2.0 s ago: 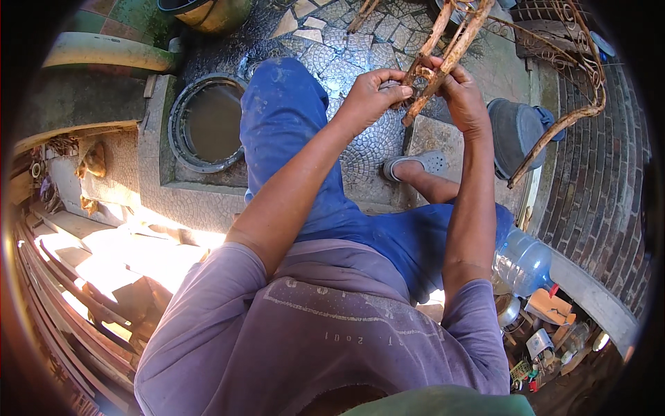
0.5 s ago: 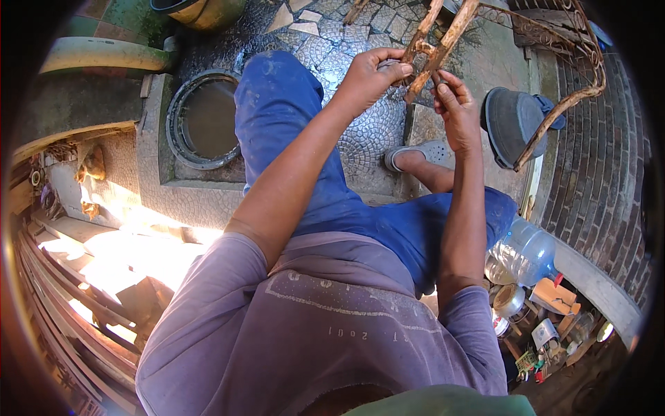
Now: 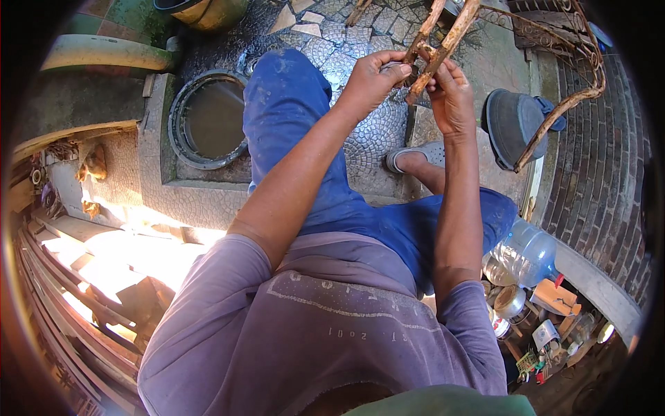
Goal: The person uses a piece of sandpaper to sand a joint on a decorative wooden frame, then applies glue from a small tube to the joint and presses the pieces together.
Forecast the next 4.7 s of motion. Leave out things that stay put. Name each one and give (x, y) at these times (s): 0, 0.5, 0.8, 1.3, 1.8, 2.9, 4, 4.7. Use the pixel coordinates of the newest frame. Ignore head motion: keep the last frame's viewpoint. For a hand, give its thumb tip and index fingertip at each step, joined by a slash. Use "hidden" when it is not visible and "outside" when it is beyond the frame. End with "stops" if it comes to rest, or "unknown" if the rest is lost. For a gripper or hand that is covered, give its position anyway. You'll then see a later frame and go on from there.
rusty decorative metal rack: (499, 27) (501, 31) (498, 29) (494, 18) (498, 24) (494, 50) (502, 56) (497, 56)
small brown-handled scraper knife: (434, 73) (465, 79) (441, 68) (408, 85) (404, 101) (405, 97) (429, 123) hidden
right hand: (440, 66)/(434, 59) (466, 90)/(463, 81) (452, 83)/(450, 67) (434, 92)/(421, 83) (425, 105)/(413, 93) (424, 118)/(415, 102) (428, 132)/(425, 116) (426, 103)/(412, 101)

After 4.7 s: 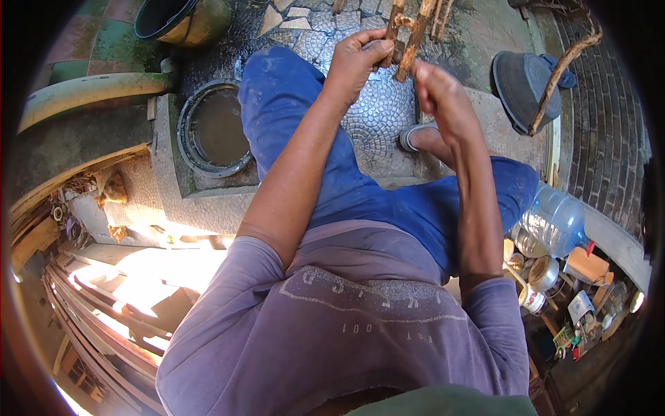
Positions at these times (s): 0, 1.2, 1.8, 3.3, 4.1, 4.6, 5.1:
rusty decorative metal rack: (483, 10) outside outside outside outside (459, 5) outside
crumpled gray-brown sanding rag: (382, 56) (389, 63) (381, 65) (373, 65) (425, 19) (375, 78) (384, 82)
small brown-handled scraper knife: hidden (510, 29) (563, 87) (562, 84) stops
left hand: (392, 44)/(391, 34) (393, 53)/(393, 47) (389, 55)/(391, 48) (372, 85)/(374, 70) (416, 46)/(429, 37) (370, 104)/(384, 93) (382, 88)/(386, 77)
right hand: (420, 73)/(407, 74) (502, 40)/(496, 33) (559, 86)/(555, 85) (555, 83)/(552, 85) stops

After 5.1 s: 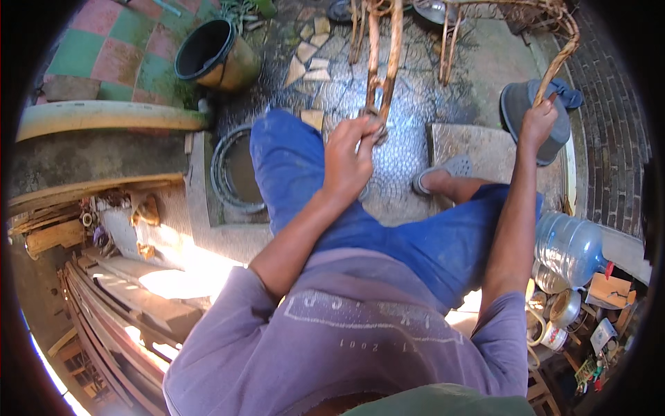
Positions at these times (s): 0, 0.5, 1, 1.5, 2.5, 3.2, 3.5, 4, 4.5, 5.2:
rusty decorative metal rack: (457, 19) outside (461, 6) outside outside outside outside (448, 4) (442, 12) (446, 14)
crumpled gray-brown sanding rag: (374, 127) (383, 83) (376, 42) outside outside (371, 48) (379, 64) (377, 83) (374, 90) (378, 95)
small brown-handled scraper knife: (552, 99) (547, 107) (547, 102) (548, 87) (547, 101) (544, 116) (546, 124) (411, 6) outside outside
left hand: (373, 132)/(375, 122) (383, 96)/(386, 85) (381, 61)/(388, 53) outside outside (365, 50)/(366, 43) (382, 68)/(378, 58) (380, 86)/(375, 74) (376, 96)/(371, 86) (379, 101)/(372, 90)
right hand: (547, 99)/(546, 101) (543, 107)/(540, 107) (544, 105)/(542, 106) (545, 90)/(544, 92) (544, 104)/(543, 105) (542, 118)/(540, 118) (543, 126)/(545, 124) (418, 19)/(412, 7) outside outside

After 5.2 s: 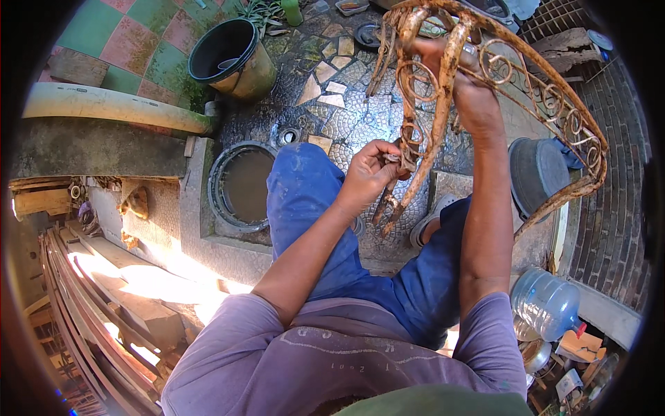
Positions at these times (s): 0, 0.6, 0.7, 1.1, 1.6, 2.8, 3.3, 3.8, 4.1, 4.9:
crumpled gray-brown sanding rag: (400, 159) (397, 158) (399, 156) (397, 160) (397, 160) (398, 150) (389, 141) (425, 59) (428, 39) (420, 69)
small brown-handled scraper knife: (414, 45) (413, 33) (414, 45) (435, 29) (434, 17) hidden hidden hidden hidden (463, 74)
left hand: (400, 166)/(396, 153) (399, 162)/(395, 152) (399, 161)/(396, 151) (399, 164)/(394, 152) (397, 165)/(395, 154) (403, 164)/(395, 140) (397, 165)/(375, 121) (397, 166)/(394, 145) (398, 168)/(397, 150) (398, 173)/(397, 155)
right hand: (431, 61)/(416, 43) (436, 57)/(419, 38) (438, 60)/(417, 45) (445, 57)/(441, 41) (437, 43)/(441, 25) (413, 145)/(406, 139) (426, 119)/(423, 110) (465, 81)/(458, 70) (459, 56)/(439, 44) (434, 95)/(420, 80)

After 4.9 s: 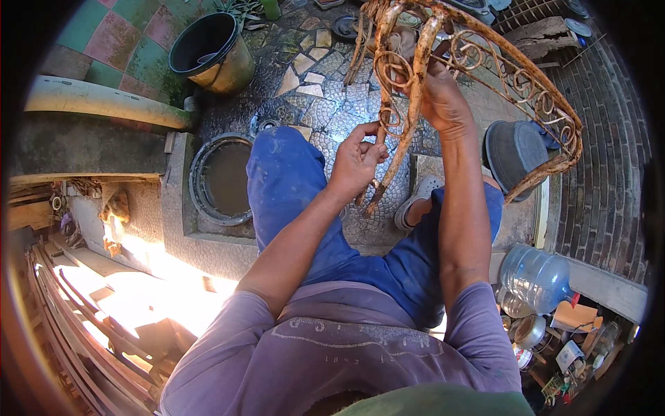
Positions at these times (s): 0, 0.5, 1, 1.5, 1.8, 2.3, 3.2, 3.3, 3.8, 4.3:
rusty decorative metal rack: (468, 71) (467, 76) (468, 71) (466, 78) (464, 72) (462, 64) (477, 60) (476, 65) (480, 75) (481, 61)
crumpled gray-brown sanding rag: (400, 47) (383, 75) (390, 105) (392, 110) (391, 113) (442, 112) (417, 77) (418, 78) (398, 94) (401, 86)
small brown-handled scraper knife: (441, 50) (432, 89) (436, 103) (433, 105) (436, 106) (462, 103) (386, 83) (386, 79) (387, 83) (382, 87)
left hand: (381, 148)/(380, 132) (382, 145)/(380, 129) (384, 140)/(377, 117) (382, 140)/(362, 100) (384, 139)/(367, 101) (396, 126)/(382, 92) (399, 109)/(400, 92) (399, 108)/(401, 92) (399, 112)/(398, 99) (374, 96)/(393, 89)
right hand: (414, 70)/(400, 58) (410, 101)/(400, 91) (418, 119)/(408, 111) (417, 121)/(409, 118) (420, 119)/(411, 117) (443, 120)/(434, 106) (393, 104)/(405, 78) (392, 102)/(404, 81) (395, 106)/(410, 78) (396, 107)/(399, 83)

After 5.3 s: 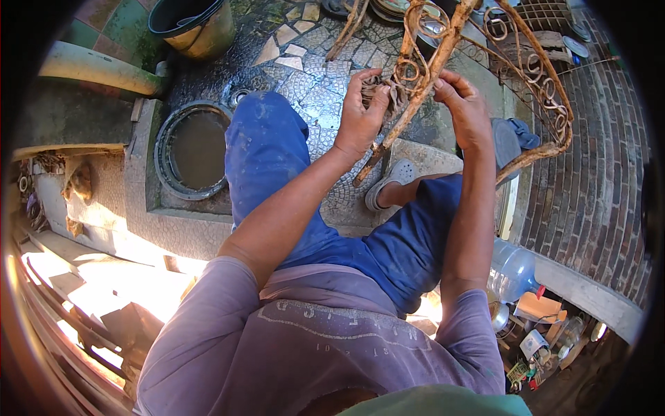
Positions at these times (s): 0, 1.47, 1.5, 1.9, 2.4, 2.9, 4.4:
rusty decorative metal rack: (483, 57) (477, 58) (476, 60) (478, 58) (465, 76) (465, 84) (426, 55)
crumpled gray-brown sanding rag: (382, 92) (381, 99) (381, 100) (380, 100) (357, 131) (338, 4) (358, 87)
small brown-handled scraper knife: (432, 83) (435, 85) (432, 86) (462, 64) (512, 147) (510, 148) hidden
left hand: (386, 89)/(380, 74) (388, 94)/(387, 85) (388, 94)/(387, 86) (383, 97)/(382, 89) (364, 122)/(364, 114) outside (373, 91)/(368, 86)
right hand: (437, 81)/(432, 74) (439, 81)/(434, 72) (437, 82)/(432, 73) (470, 73)/(463, 69) (531, 148)/(527, 129) (533, 153)/(531, 132) (537, 103)/(524, 91)

